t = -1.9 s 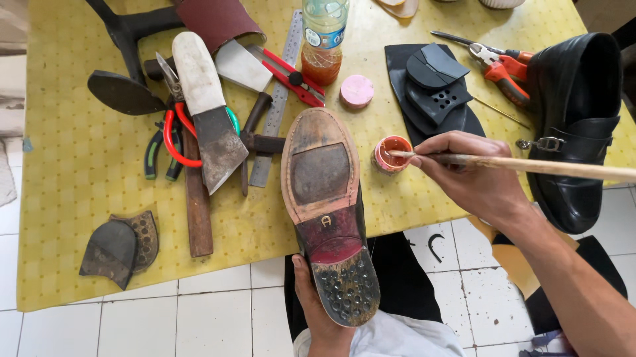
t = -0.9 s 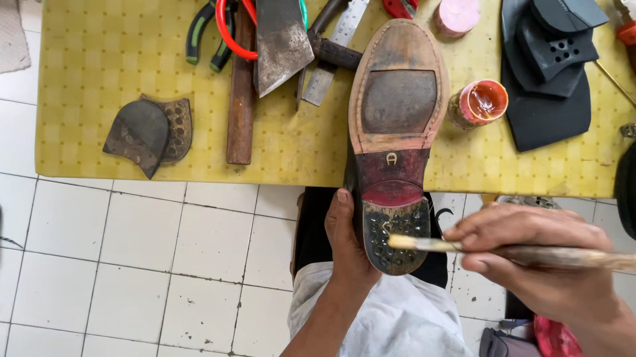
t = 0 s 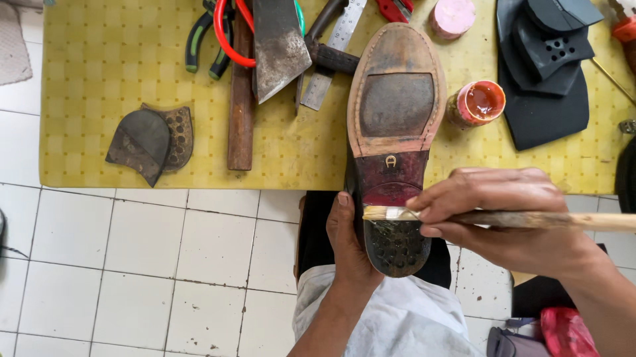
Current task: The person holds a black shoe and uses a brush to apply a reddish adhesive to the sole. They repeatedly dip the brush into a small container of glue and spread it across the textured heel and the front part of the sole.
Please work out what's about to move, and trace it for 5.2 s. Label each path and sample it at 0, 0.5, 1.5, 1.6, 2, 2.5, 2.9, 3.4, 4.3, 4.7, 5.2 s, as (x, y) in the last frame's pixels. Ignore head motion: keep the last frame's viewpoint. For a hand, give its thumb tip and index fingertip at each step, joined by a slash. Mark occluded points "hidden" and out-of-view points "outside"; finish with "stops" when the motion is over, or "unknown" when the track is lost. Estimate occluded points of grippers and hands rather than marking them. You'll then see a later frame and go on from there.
black shoe with worn tan sole: (393, 151) (391, 151) (389, 152) (389, 151) (390, 149) (395, 150) (395, 150) (396, 149) (388, 153) (385, 155) (379, 153)
long wooden glue brush: (517, 219) (527, 204) (581, 196) (586, 210) (555, 269) (509, 286) (514, 269) (526, 297) (564, 288) (554, 294) (595, 279)
left hand: (343, 197)/(369, 188) (340, 197)/(372, 186) (341, 199)/(367, 180) (340, 199)/(363, 181) (341, 196)/(367, 188) (346, 197)/(367, 207) (344, 197)/(370, 193) (345, 196)/(371, 186) (338, 201)/(364, 181) (338, 203)/(364, 179) (333, 202)/(358, 178)
right hand: (426, 241)/(428, 227) (431, 234)/(428, 222) (504, 211)/(506, 205) (514, 224)/(523, 214) (475, 263)/(483, 254) (425, 295)/(422, 287) (428, 266)/(434, 258) (435, 310)/(438, 301) (466, 299)/(458, 282) (455, 295)/(454, 278) (486, 276)/(477, 265)

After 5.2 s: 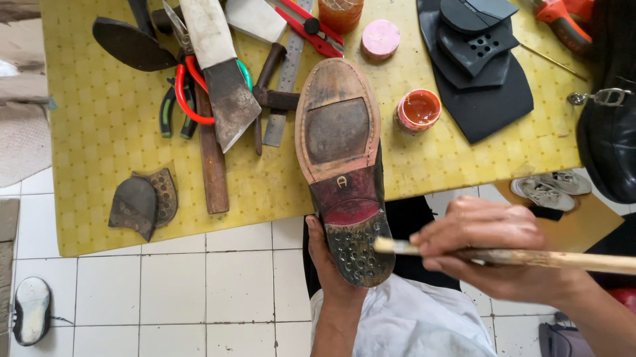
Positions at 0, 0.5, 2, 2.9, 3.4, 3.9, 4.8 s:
long wooden glue brush: (522, 258) (521, 233) (434, 309) (446, 252) (444, 279) (469, 302) (521, 247)
left hand: (308, 226)/(330, 199) (306, 226)/(326, 200) (310, 223)/(335, 203) (311, 222)/(336, 204) (313, 221)/(336, 215) (312, 221)/(333, 217) (310, 220)/(336, 199)
right hand: (428, 272)/(422, 264) (435, 247)/(429, 237) (378, 285)/(384, 275) (377, 259)/(375, 254) (374, 286)/(366, 280) (396, 328)/(386, 318) (440, 273)/(430, 264)

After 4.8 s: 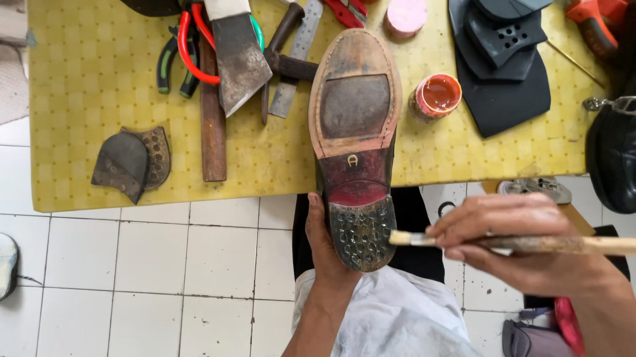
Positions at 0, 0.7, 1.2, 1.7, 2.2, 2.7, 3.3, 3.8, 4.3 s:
black shoe with worn tan sole: (354, 151) (348, 158) (332, 143) (341, 136) (344, 131) stops
long wooden glue brush: (537, 244) (615, 115) (595, 83) (599, 103) (502, 212) (481, 177) (528, 235) (510, 231) (528, 184)
left hand: (311, 200)/(339, 181) (314, 230)/(348, 203) (321, 234)/(331, 211) (322, 230)/(349, 191) (323, 225)/(350, 181) (320, 228)/(353, 185) (324, 227)/(346, 185) (321, 226)/(344, 188) (321, 228)/(347, 191)
right hand: (447, 263)/(437, 253) (508, 115)/(515, 98) (464, 101)/(473, 100) (495, 113)/(501, 109) (425, 260)/(427, 249) (406, 235)/(411, 232) (442, 251)/(441, 239) (420, 251)/(418, 236) (448, 207)/(448, 194)

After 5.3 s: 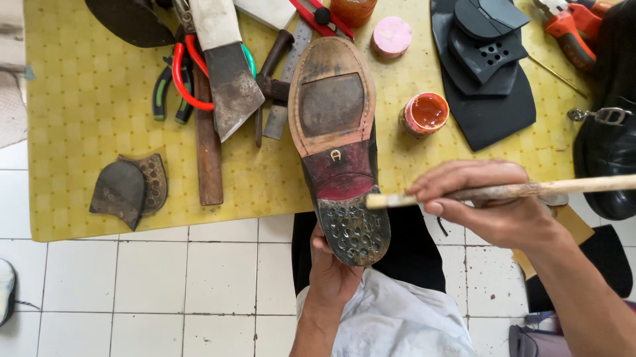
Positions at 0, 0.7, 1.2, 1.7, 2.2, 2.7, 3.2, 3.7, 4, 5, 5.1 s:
long wooden glue brush: (512, 190) (527, 161) (512, 200) (512, 233) (467, 231) (509, 212) (510, 210) (503, 213) (470, 195) (568, 189) (600, 175)
left hand: (317, 245)/(342, 206) (317, 245)/(345, 206) (319, 246)/(343, 201) (319, 244)/(341, 199) (319, 244)/(345, 200) (320, 245)/(345, 201) (320, 247)/(345, 202) (322, 250)/(347, 207) (323, 247)/(348, 201) (314, 255)/(334, 229) (331, 263)/(349, 216)
right hand: (425, 216)/(421, 207) (458, 184)/(457, 173) (436, 211)/(435, 207) (441, 240)/(441, 236) (384, 270)/(378, 261) (439, 250)/(436, 243) (433, 238)/(427, 230) (419, 218)/(420, 215) (383, 220)/(382, 210) (484, 196)/(481, 188) (551, 173)/(544, 151)

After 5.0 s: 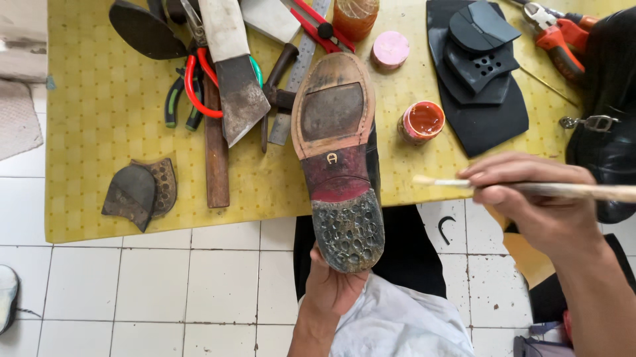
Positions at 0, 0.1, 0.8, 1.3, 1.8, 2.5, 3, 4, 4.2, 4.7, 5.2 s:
black shoe with worn tan sole: (337, 159) (341, 147) (422, 144) (400, 136) (335, 124) (338, 169) (340, 188) (341, 184) (340, 184) (335, 227) (342, 249)
long wooden glue brush: (556, 189) (584, 175) (584, 212) (585, 183) (474, 147) (541, 185) (561, 144) (529, 111) (535, 122) (563, 128) (538, 149)
left hand: (317, 258)/(336, 232) (333, 263)/(351, 219) (449, 208)/(443, 174) (397, 196)/(407, 157) (292, 182)/(314, 142) (297, 252)/(321, 229) (303, 264)/(328, 233) (303, 264)/(337, 225) (302, 262)/(336, 225) (283, 293)/(309, 258) (294, 293)/(316, 274)
right hand: (479, 197)/(476, 190) (539, 173)/(533, 154) (504, 199)/(593, 136) (503, 175)/(598, 89) (389, 144)/(457, 44) (496, 135)/(494, 104) (479, 135)/(477, 128) (476, 115)/(490, 115) (472, 129)/(481, 125) (484, 141)/(494, 134) (493, 172)/(489, 164)

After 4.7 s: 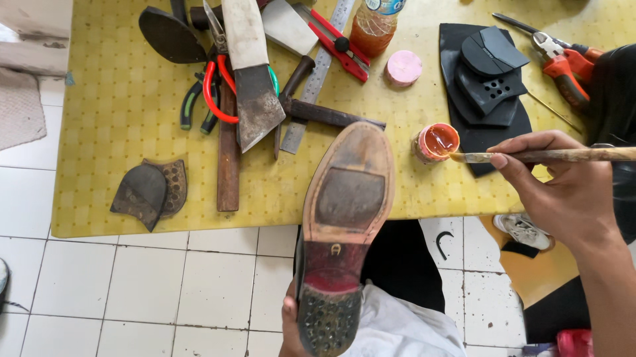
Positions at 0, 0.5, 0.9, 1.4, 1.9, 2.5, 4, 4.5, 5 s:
black shoe with worn tan sole: (341, 238) (344, 259) (357, 261) (356, 262) (359, 262) (359, 259) hidden hidden (343, 262)
long wooden glue brush: (571, 155) (547, 174) (466, 222) (439, 241) (440, 248) (492, 191) (507, 166) (514, 164) (516, 188)
left hand: (286, 301)/(313, 268) (294, 301)/(316, 283) (308, 300)/(320, 285) (307, 297)/(325, 281) (310, 301)/(318, 286) (308, 297)/(317, 283) unknown
right hand: (493, 162)/(504, 157) (502, 193)/(498, 185) (395, 222)/(404, 217) (369, 214)/(376, 217) (370, 206)/(376, 211) (415, 192)/(424, 183) (415, 186)/(420, 183) (428, 184)/(430, 180) (439, 199)/(446, 190)

